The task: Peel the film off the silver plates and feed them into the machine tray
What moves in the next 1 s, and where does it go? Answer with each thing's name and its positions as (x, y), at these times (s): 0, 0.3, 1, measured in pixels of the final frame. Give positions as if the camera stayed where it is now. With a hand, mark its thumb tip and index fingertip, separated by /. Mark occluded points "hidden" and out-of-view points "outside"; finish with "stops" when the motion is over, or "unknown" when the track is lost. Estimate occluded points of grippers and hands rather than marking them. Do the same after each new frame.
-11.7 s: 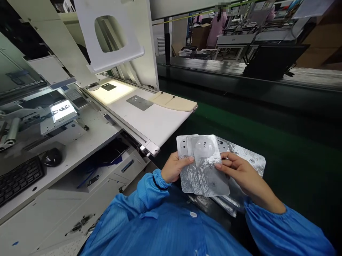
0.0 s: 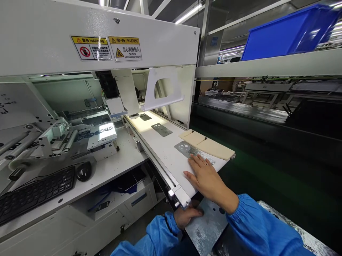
silver phone back plate: (207, 226) (209, 222) (236, 251)
left hand: (204, 214)/(205, 213) (203, 214)/(204, 215) (234, 255)/(232, 248)
right hand: (185, 170)/(188, 159) (214, 206)/(209, 193) outside/(259, 245)

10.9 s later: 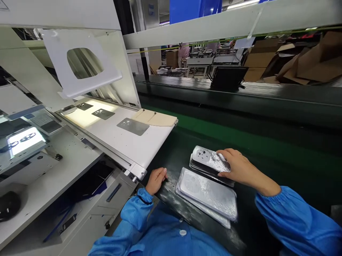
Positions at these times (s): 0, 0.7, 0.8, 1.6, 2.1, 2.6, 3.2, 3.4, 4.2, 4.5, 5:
small bunch of silver plates: (207, 192) (201, 190) (201, 189) (192, 178) (168, 171) (167, 169) (169, 169) (170, 169) (172, 166) (171, 167) (168, 169)
left hand: (166, 167)/(167, 179) (167, 167)/(167, 179) (167, 167)/(167, 179) (185, 198)/(186, 190) (170, 176)/(171, 177) (170, 173)/(171, 170) (174, 175)/(172, 164) (175, 174)/(173, 163) (172, 169)/(173, 163) (171, 170)/(172, 162) (169, 169)/(172, 161)
right hand: (220, 172)/(216, 153) (207, 204)/(200, 179) (207, 204)/(200, 178) (176, 190)/(175, 191) (174, 160)/(173, 162) (178, 158)/(173, 161) (180, 156)/(172, 160) (182, 155)/(173, 159) (173, 156)/(174, 159) (174, 156)/(177, 162) (177, 158)/(169, 163)

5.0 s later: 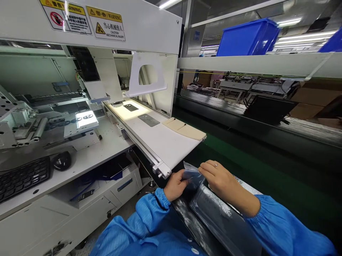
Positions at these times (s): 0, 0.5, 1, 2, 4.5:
small bunch of silver plates: (193, 178) (192, 177) (195, 175) (195, 175) (184, 174)
clear protective film: (190, 166) (191, 165) (196, 161) (209, 158) hidden
left hand: (192, 180)/(196, 174) (196, 184)/(194, 173) (196, 182)/(194, 173) (197, 179)/(196, 175) (196, 186)/(189, 170)
right hand: (208, 170)/(198, 173) (208, 166)/(201, 170) (207, 163)/(203, 168) (201, 164)/(202, 162) unknown

